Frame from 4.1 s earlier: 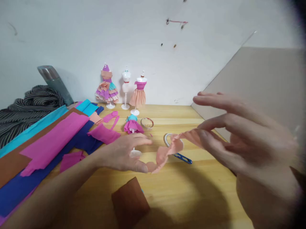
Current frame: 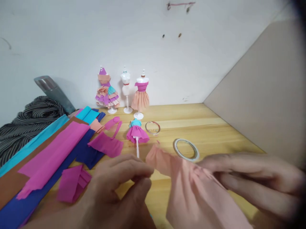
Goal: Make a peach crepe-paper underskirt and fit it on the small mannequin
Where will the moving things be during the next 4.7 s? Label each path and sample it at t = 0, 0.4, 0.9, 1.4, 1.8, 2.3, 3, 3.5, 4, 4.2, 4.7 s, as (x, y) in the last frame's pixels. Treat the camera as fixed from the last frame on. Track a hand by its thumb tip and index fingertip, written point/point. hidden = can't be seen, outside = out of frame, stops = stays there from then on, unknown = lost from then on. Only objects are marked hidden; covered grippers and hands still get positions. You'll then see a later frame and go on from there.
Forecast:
pleated peach crepe-paper strip: hidden (161, 159) (162, 159) (159, 165) (158, 164) (157, 166) (159, 169) (158, 165) (157, 163) (156, 164) (152, 160)
left hand: (150, 184)/(160, 181) (189, 196)/(177, 166) (156, 162)/(162, 153) (150, 154)/(157, 153) (149, 153)/(154, 160) (145, 158)/(149, 165) (154, 155)/(155, 163) (153, 152)/(157, 154) (150, 153)/(156, 151) (148, 154)/(155, 152) (149, 156)/(154, 154)

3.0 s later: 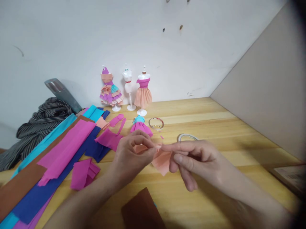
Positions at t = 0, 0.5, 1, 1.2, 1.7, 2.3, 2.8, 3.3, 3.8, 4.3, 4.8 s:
pleated peach crepe-paper strip: (160, 160) (159, 156) (158, 155) (157, 156) (154, 152) (153, 156) (170, 177) (167, 175) (166, 169) (164, 169) (163, 168)
left hand: (155, 148)/(156, 154) (154, 145)/(157, 146) (151, 145)/(157, 143) (150, 147)/(156, 144) (151, 149)/(155, 146) (144, 142)/(147, 150) (159, 155)/(157, 160) (164, 160)/(160, 162) (157, 155)/(163, 147) (155, 151)/(156, 159) (157, 150)/(162, 155)
right hand: (170, 156)/(156, 152) (168, 159)/(153, 144) (166, 163)/(151, 144) (167, 165)/(149, 146) (167, 165)/(150, 142) (168, 160)/(152, 143) (163, 153)/(160, 156) (166, 155)/(169, 165) (166, 151)/(170, 160) (166, 154)/(167, 162) (166, 152)/(166, 160)

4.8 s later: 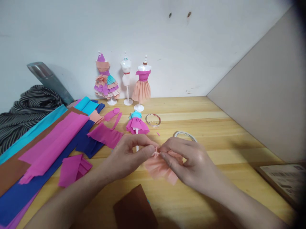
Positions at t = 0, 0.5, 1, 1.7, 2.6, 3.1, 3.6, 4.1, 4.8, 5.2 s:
pleated peach crepe-paper strip: (161, 167) (162, 168) (164, 173) (165, 171) (156, 168) (155, 170) (152, 169) (155, 165) (152, 167) (154, 170)
left hand: (155, 149)/(160, 154) (155, 150)/(159, 155) (156, 153)/(155, 157) (151, 150)/(154, 156) (156, 156)/(157, 162) (161, 156)/(153, 164) (163, 151)/(166, 156) (136, 130)/(133, 132) (145, 144)/(142, 151) (147, 154)/(148, 158)
right hand: (164, 150)/(163, 159) (165, 150)/(163, 159) (156, 154)/(156, 158) (182, 144)/(154, 137) (160, 152)/(154, 156) (161, 152)/(163, 162) (160, 151)/(163, 161) (166, 149)/(168, 157) (159, 148)/(163, 155) (156, 150)/(159, 158)

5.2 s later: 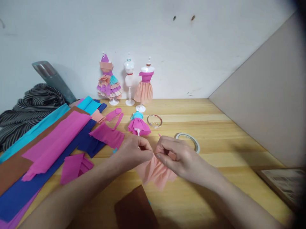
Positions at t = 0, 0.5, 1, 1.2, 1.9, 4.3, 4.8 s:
pleated peach crepe-paper strip: (156, 170) (155, 159) (165, 168) (168, 171) (166, 169) (151, 149) (144, 147)
left hand: (149, 154)/(150, 158) (147, 148)/(147, 152) (150, 151)/(152, 144) (153, 156)/(154, 143) (150, 153)/(156, 141) (136, 141)/(134, 142) (133, 137)/(135, 137)
right hand: (159, 151)/(162, 159) (156, 148)/(153, 147) (160, 152)/(162, 154) (161, 155)/(164, 156) (163, 154)/(164, 155) (176, 115)/(182, 109) (157, 132)/(154, 135)

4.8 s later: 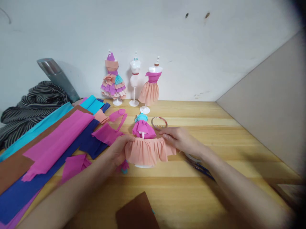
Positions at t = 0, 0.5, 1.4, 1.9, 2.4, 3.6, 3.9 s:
pleated peach crepe-paper strip: (148, 151) (151, 150) (153, 152) (153, 149) (150, 147) (151, 147) (153, 146)
left hand: (137, 140)/(139, 141) (134, 137)/(135, 136) (138, 137)/(138, 136) (142, 136)/(143, 136) (136, 135)/(135, 136) (133, 138)/(134, 137) (134, 138)/(137, 137)
right hand: (163, 135)/(159, 138) (156, 143)/(154, 145) (155, 147)/(144, 136) (157, 144)/(149, 143) (160, 137)/(157, 137) (162, 135)/(165, 139) (164, 130)/(164, 137)

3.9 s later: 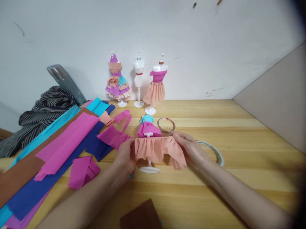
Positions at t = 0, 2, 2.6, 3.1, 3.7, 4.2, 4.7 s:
pleated peach crepe-paper strip: (159, 149) (164, 153) (165, 150) (164, 152) (163, 152) (161, 150) (162, 150)
left hand: (139, 141)/(142, 139) (151, 136)/(151, 132) (151, 134)/(149, 130) unknown
right hand: (171, 133)/(171, 140) (153, 135)/(144, 129) (154, 135)/(144, 129) (153, 137)/(144, 132) (150, 138)/(144, 133) (152, 138)/(144, 131) (154, 135)/(146, 131)

